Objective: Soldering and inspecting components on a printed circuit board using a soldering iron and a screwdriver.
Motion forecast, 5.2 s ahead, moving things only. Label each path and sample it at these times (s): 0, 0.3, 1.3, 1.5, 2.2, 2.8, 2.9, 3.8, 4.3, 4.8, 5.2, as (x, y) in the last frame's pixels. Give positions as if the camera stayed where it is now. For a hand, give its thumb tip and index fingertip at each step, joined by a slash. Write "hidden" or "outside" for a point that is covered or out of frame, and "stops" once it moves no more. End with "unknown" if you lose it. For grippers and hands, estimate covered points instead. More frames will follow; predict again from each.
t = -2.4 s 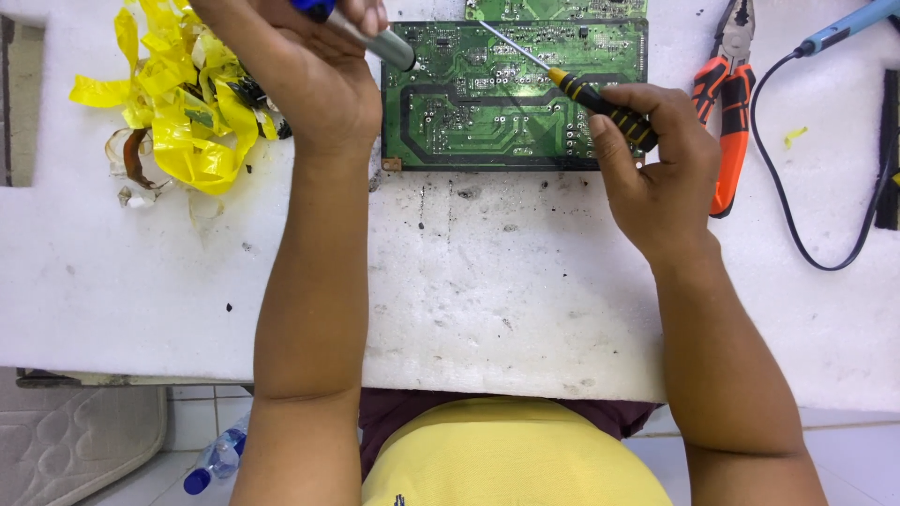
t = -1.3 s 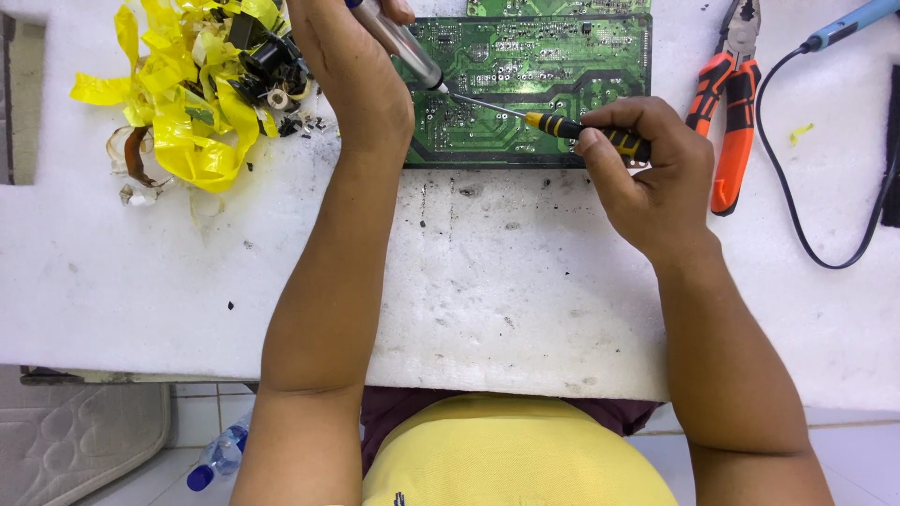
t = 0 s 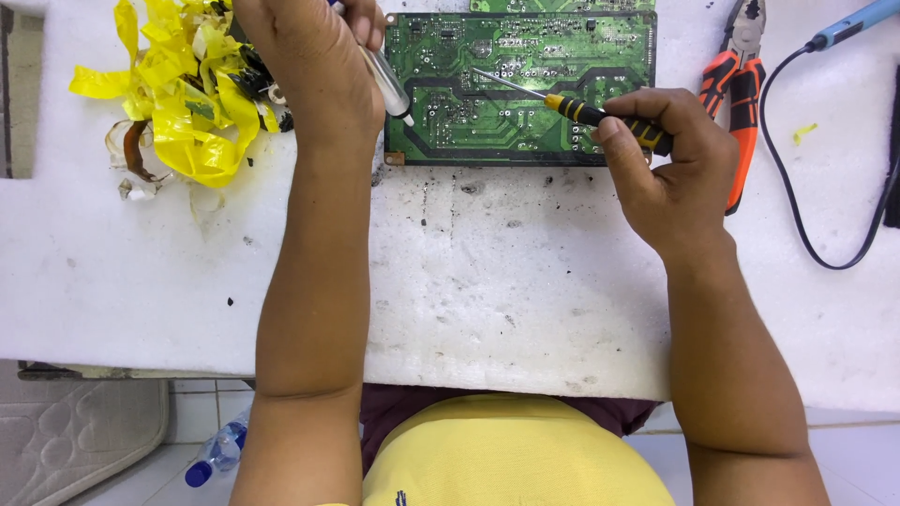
black and yellow screwdriver: (575, 110) (563, 115) (561, 117) (561, 117) (593, 100) (585, 119) (585, 118) (600, 110) (598, 117) (591, 128) (612, 120)
blue and silver desoldering pump: (352, 31) (355, 28) hidden hidden hidden (396, 20) (395, 16) (405, 26) (384, 55) (407, 21) (436, 25)
left hand: outside outside outside/(485, 2) outside unknown
right hand: (607, 122)/(615, 111) (596, 127)/(602, 115) (590, 129)/(599, 117) (590, 129)/(598, 118) (631, 112)/(636, 104) (627, 126)/(630, 115) (627, 125)/(630, 116) (645, 117)/(644, 107) (643, 122)/(648, 108) (636, 135)/(637, 124) (664, 125)/(665, 120)

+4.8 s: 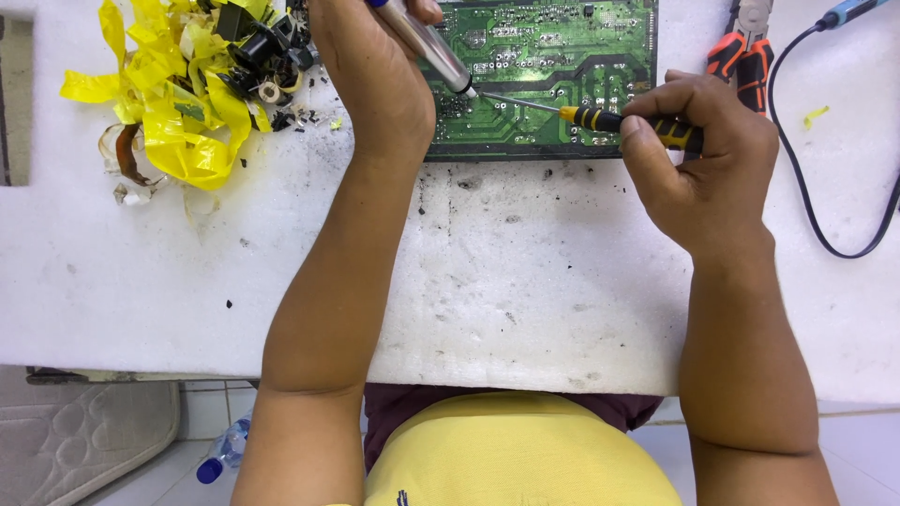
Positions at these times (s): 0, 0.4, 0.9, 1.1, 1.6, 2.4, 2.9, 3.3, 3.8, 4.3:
black and yellow screwdriver: (591, 118) (612, 109) (616, 97) (592, 112) (591, 126) (610, 118) (621, 108) (640, 83) (666, 57) (674, 85)
blue and silver desoldering pump: (394, 13) (423, 15) outside (358, 23) (394, 53) (429, 21) outside (361, 27) (378, 19) (462, 5)
left hand: outside outside outside outside/(375, 2) outside/(363, 7) outside/(449, 2) outside/(506, 4) outside/(381, 20) outside outside
right hand: (638, 123)/(638, 112) (667, 113)/(667, 107) (669, 104)/(672, 96) (639, 119)/(641, 106) (641, 128)/(644, 121) (666, 119)/(669, 115) (680, 111)/(681, 101) (700, 85)/(717, 79) (727, 62)/(744, 57) (744, 77)/(753, 81)

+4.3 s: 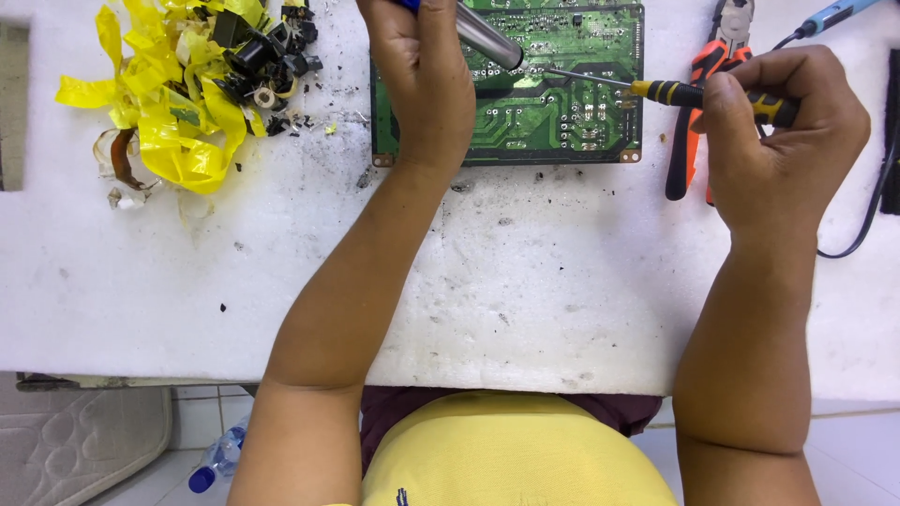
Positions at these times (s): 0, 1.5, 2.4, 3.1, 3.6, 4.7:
green printed circuit board with dark border: (508, 86) (508, 86) (525, 45) (516, 134) (545, 104) (527, 92)
black and yellow screwdriver: (660, 91) (641, 89) outside (669, 115) (726, 30) (701, 40)
blue and silver desoldering pump: (453, 14) (349, 49) (313, 3) (317, 86) (313, 43) (321, 2)
left hand: outside outside/(377, 1) (382, 6)/(366, 4) (367, 131)/(373, 112) (378, 76)/(375, 59) outside/(349, 13)
right hand: (726, 83)/(735, 87) (697, 77)/(708, 83) (741, 42)/(747, 10) (746, 95)/(742, 92) (804, 28)/(783, 42) (724, 42)/(721, 39)

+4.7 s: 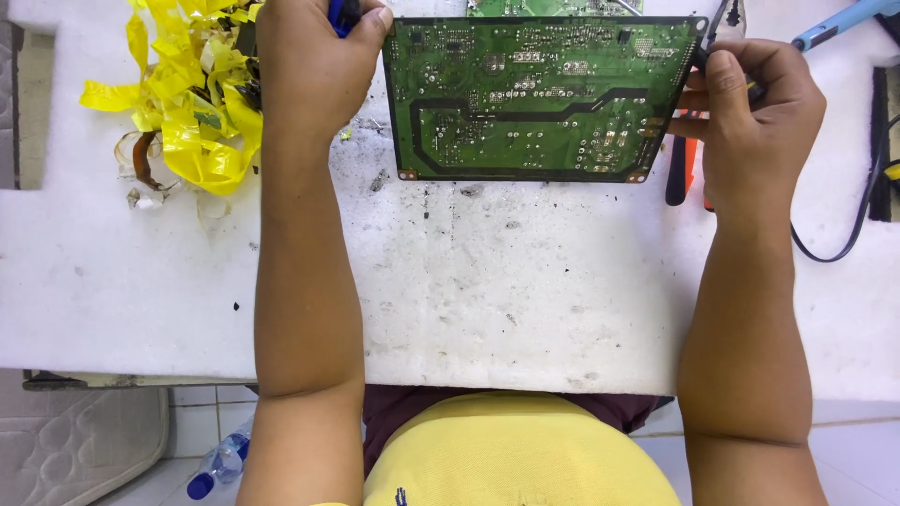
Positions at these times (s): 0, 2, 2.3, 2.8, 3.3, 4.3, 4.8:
black and yellow screwdriver: (697, 56) hidden (664, 71) (654, 82) (643, 93) (643, 134) (636, 129)
blue and silver desoldering pump: (342, 15) (378, 13) (363, 14) (395, 18) (413, 22) (414, 64) (337, 55)
left hand: (387, 10)/(368, 26) outside/(385, 1) outside outside outside (448, 50)/(431, 6) (336, 13)/(348, 37)
right hand: (719, 58)/(716, 55) outside/(735, 12) (719, 44)/(733, 58) (696, 79)/(702, 86) (680, 105)/(699, 93) (716, 116)/(717, 125) (703, 112)/(708, 122)

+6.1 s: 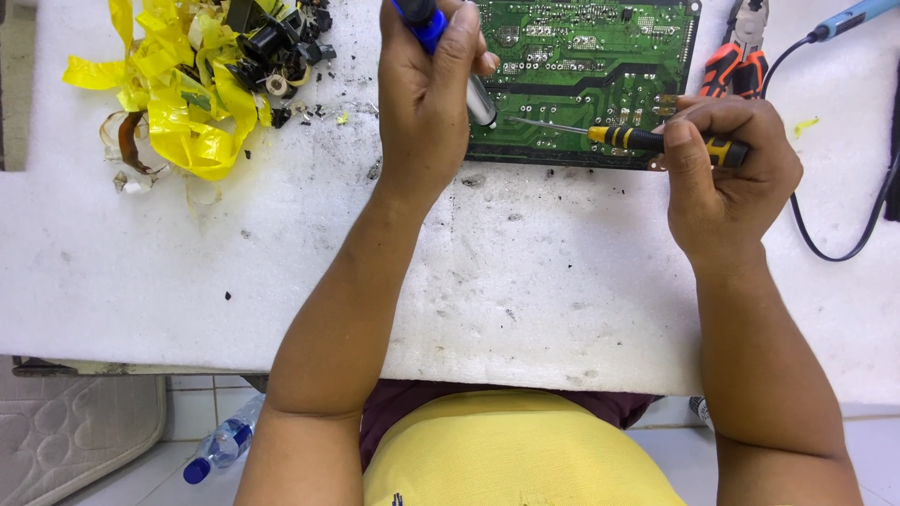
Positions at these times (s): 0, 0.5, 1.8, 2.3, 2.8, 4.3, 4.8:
black and yellow screwdriver: (617, 136) (620, 134) (611, 140) (611, 140) (634, 126) (533, 171) (551, 163)
blue and silver desoldering pump: (436, 37) (355, 63) (414, 48) (446, 39) (327, 53) (365, 53) (372, 54)
left hand: (469, 18)/(464, 10) (261, 53)/(403, 85) (409, 18)/(426, 24) (479, 29)/(491, 18) (285, 2)/(338, 58) outside/(367, 12) outside/(375, 21)
right hand: (682, 120)/(690, 128) (685, 119)/(691, 126) (673, 126)/(684, 133) (670, 126)/(679, 133) (710, 109)/(714, 123) (571, 179)/(580, 164) (594, 166)/(603, 159)

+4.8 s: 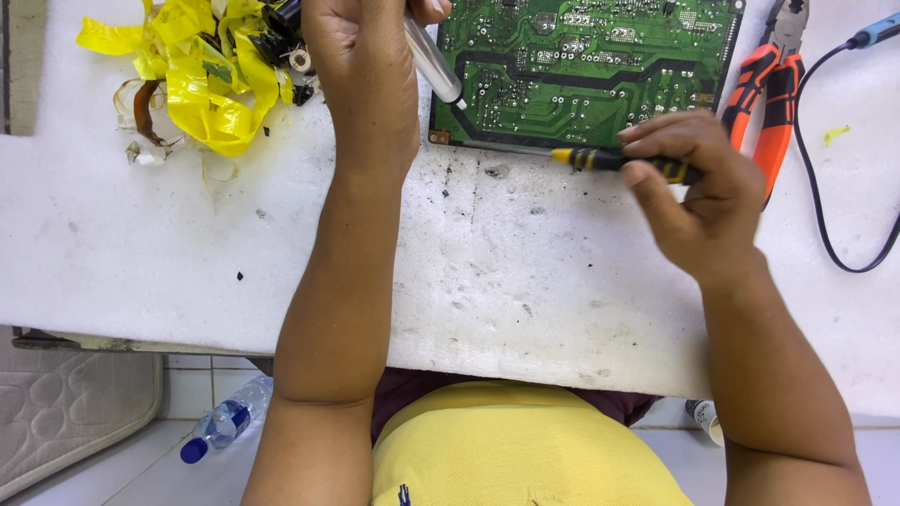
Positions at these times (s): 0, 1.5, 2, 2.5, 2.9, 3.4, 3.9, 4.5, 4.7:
black and yellow screwdriver: (581, 157) (643, 152) (654, 115) (650, 118) (631, 128) (646, 103) (593, 16) outside outside
blue and silver desoldering pump: (412, 31) (429, 16) (434, 11) (443, 13) (395, 34) (504, 29) (576, 71) (620, 63) outside
left hand: outside outside outside (473, 2)/outside outside/(407, 22) (506, 42)/(557, 14) (582, 84)/(585, 110) (532, 47)/outside (507, 4)/outside
right hand: (626, 162)/(636, 155) (712, 138)/(711, 140) (720, 113)/(727, 114) (715, 118)/(720, 118) (686, 128)/(711, 125) (697, 107)/(741, 86) (591, 46)/outside (571, 81)/outside outside

